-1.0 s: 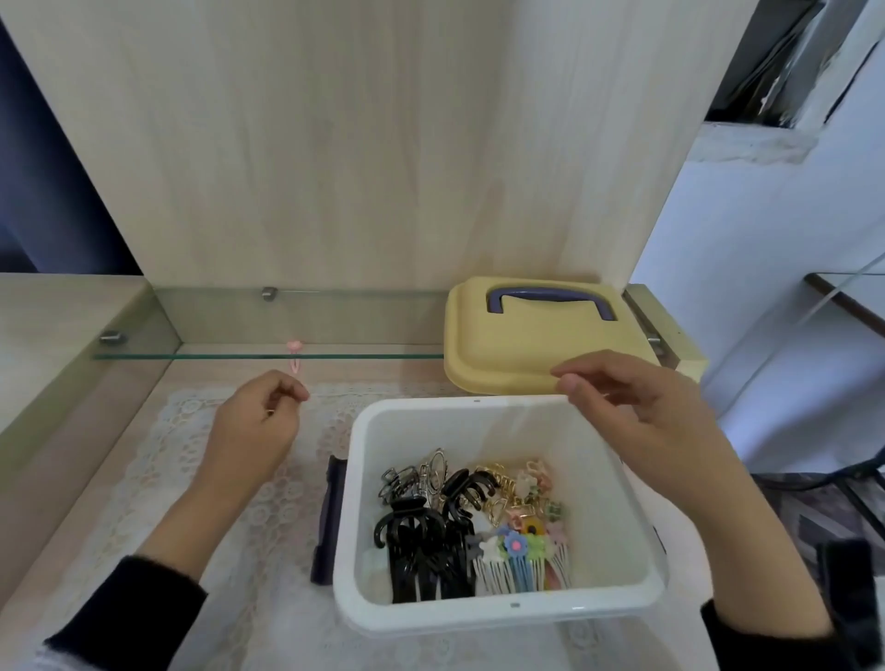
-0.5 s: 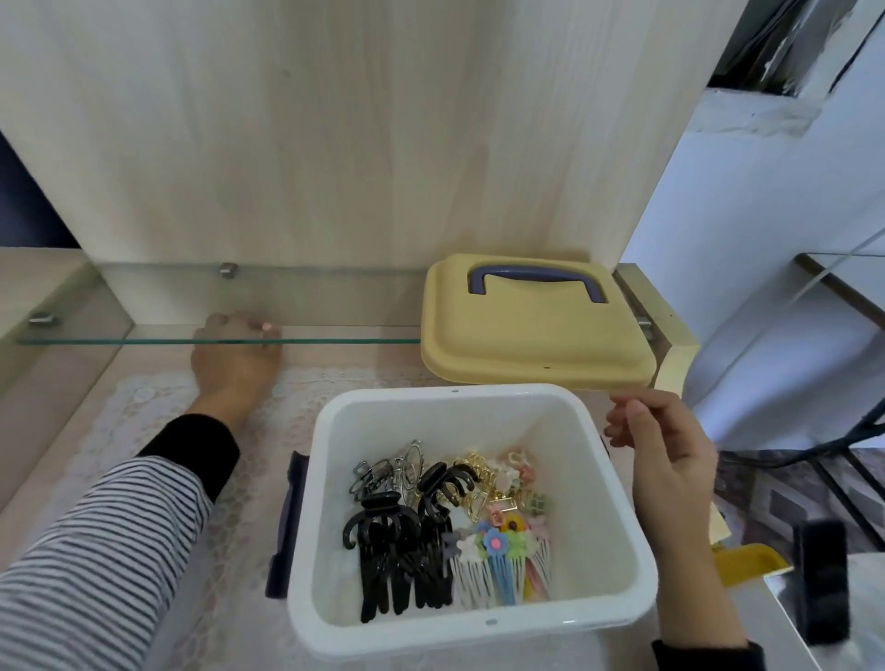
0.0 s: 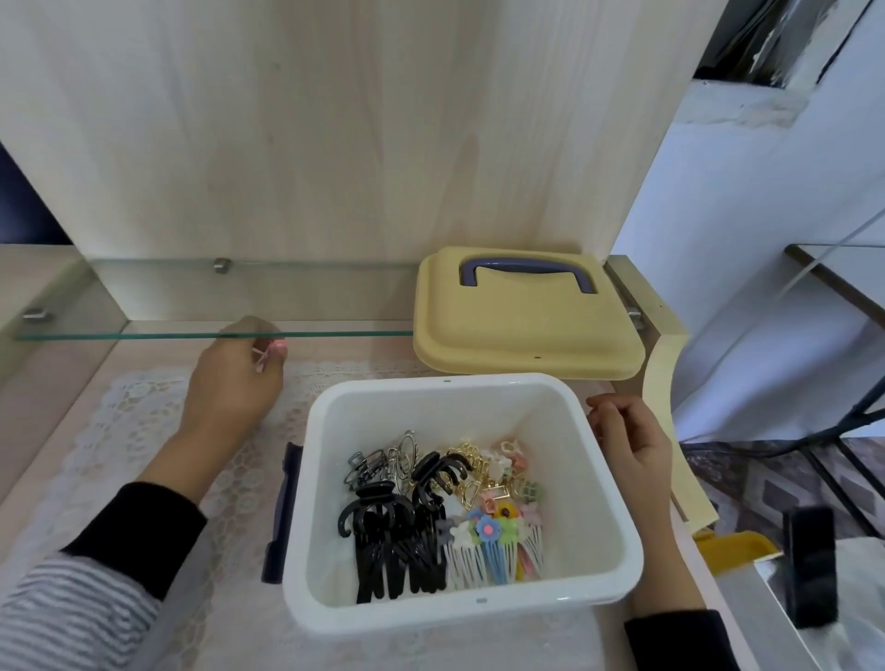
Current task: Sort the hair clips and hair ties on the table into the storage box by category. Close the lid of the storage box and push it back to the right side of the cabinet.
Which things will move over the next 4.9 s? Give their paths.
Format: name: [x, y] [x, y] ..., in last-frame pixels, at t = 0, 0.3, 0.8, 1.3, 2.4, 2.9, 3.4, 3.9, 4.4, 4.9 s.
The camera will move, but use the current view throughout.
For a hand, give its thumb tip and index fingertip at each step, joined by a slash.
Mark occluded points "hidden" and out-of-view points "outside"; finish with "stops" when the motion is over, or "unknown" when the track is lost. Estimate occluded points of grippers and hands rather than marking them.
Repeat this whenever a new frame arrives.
pink flower hair clip: [272, 350] [253, 384] [493, 473] [497, 526] [488, 538] [488, 538] [488, 538] [488, 538] hidden hidden
yellow lid with dark handle: [526, 313] [526, 313] [526, 313] [526, 313] [526, 313] [527, 306] [509, 322] [459, 419] [463, 469] [466, 476]
left hand: [279, 344]/[280, 341] [262, 376]/[263, 381] [510, 465]/[513, 463] [503, 522]/[506, 508] [438, 284]/[414, 312] [433, 291]/[427, 312] [376, 297]/[371, 312] [301, 402]/[313, 381] [299, 460]/[323, 442] [302, 463]/[314, 447]
right hand: [600, 407]/[586, 410] [601, 409]/[585, 410] [642, 366]/[629, 379] [626, 367]/[615, 379] [634, 290]/[645, 325] [628, 287]/[626, 305] [612, 273]/[643, 304] [587, 335]/[583, 353] [598, 398]/[586, 413] [587, 400]/[593, 430]

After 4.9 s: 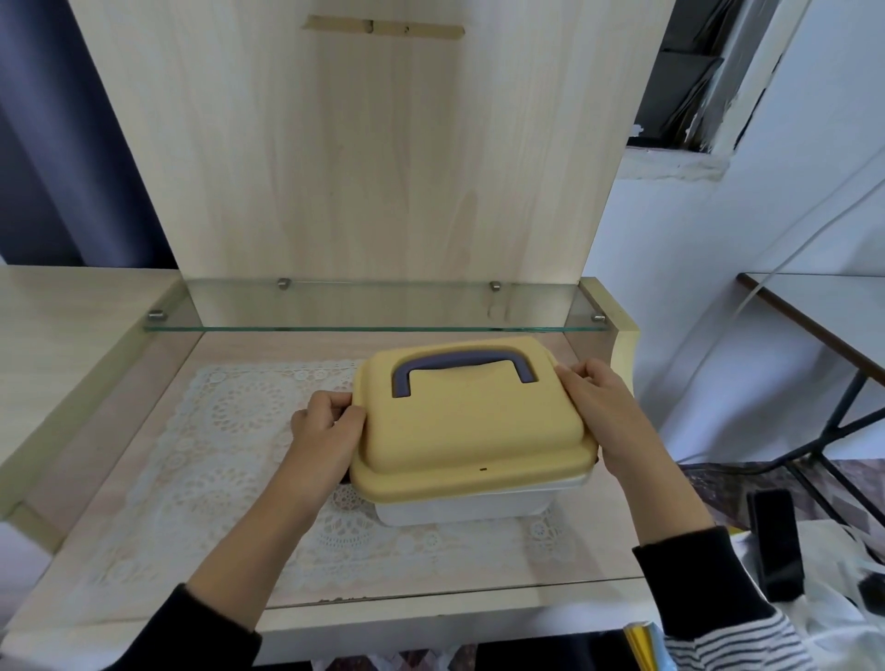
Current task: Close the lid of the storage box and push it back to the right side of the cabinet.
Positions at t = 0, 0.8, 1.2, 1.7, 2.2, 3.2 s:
yellow lid with dark handle: [472, 419] [470, 426] [470, 425] [471, 425] [471, 424] [423, 387]
white plastic storage box: [470, 504] [470, 504] [470, 504] [470, 504] [470, 504] [420, 464]
left hand: [356, 405]/[363, 398] [361, 401]/[359, 392] [364, 411]/[377, 424] [419, 393]/[386, 374] [413, 387]/[391, 373] [343, 360]/[361, 357]
right hand: [557, 364]/[562, 385] [557, 377]/[544, 389] [557, 377]/[547, 408] [531, 377]/[531, 384] [533, 371]/[534, 369] [510, 359]/[485, 351]

